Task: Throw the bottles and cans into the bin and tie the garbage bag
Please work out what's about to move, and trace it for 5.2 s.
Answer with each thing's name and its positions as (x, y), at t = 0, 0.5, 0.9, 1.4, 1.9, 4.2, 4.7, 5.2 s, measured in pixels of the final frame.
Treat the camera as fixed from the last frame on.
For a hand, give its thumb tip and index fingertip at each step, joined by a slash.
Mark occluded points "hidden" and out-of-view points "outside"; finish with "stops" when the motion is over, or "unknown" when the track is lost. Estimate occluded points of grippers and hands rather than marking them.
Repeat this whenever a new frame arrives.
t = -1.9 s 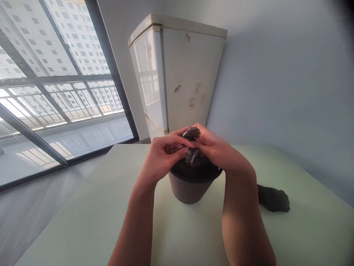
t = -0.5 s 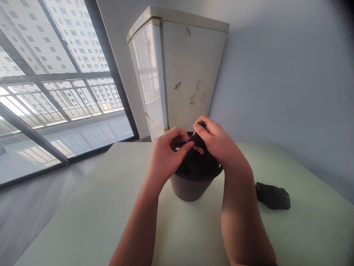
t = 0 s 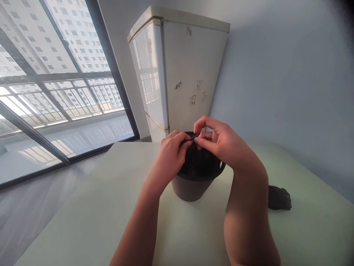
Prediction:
mauve plastic waste bin: (193, 180) (193, 180) (193, 180) (193, 180) (193, 180) (191, 171) (192, 171) (189, 172)
filled black garbage bag: (196, 157) (195, 158) (193, 156) (197, 160) (194, 155) hidden (338, 261) (349, 246)
left hand: (190, 142)/(195, 147) (192, 143)/(193, 143) (176, 137)/(174, 136) (197, 150)/(197, 143) (194, 140)/(193, 135) (183, 146)/(184, 143) (184, 146)/(183, 143) (182, 143)/(185, 142)
right hand: (195, 139)/(196, 135) (192, 148)/(196, 152) (205, 149)/(216, 153) (195, 137)/(200, 138) (188, 144)/(195, 152) unknown

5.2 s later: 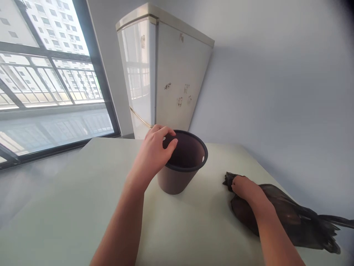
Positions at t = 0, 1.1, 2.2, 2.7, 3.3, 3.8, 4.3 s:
mauve plastic waste bin: (180, 164) (184, 171) stops
empty black bin liner: hidden (209, 129) (200, 144) (233, 137) (199, 156) (191, 148) (181, 146)
left hand: (174, 140)/(176, 139) (196, 148)/(195, 132) (145, 127)/(151, 118) (208, 158)/(201, 127) (197, 155)/(200, 137) (166, 128)/(171, 127) (160, 122)/(166, 126)

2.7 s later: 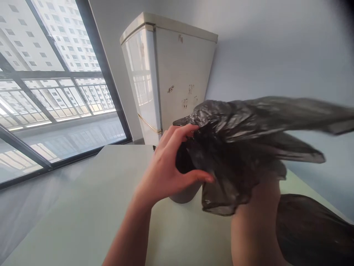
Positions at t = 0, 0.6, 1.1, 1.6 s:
empty black bin liner: (235, 144) (197, 166) (189, 156) (180, 153)
left hand: (211, 168)/(199, 132) (198, 163)/(200, 142) (162, 135)/(167, 133) (154, 129)/(161, 132)

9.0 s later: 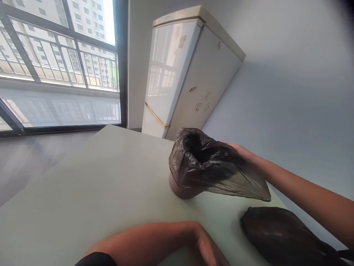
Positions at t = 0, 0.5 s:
right hand: (218, 145)/(213, 150) (227, 150)/(221, 161)

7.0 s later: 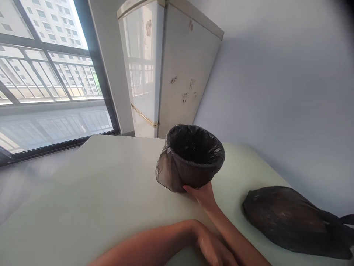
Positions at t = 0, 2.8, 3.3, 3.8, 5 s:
mauve plastic waste bin: (192, 163) (181, 161) (181, 161) (181, 160) (243, 154)
empty black bin liner: (191, 157) hidden (177, 157) (178, 155) (247, 151)

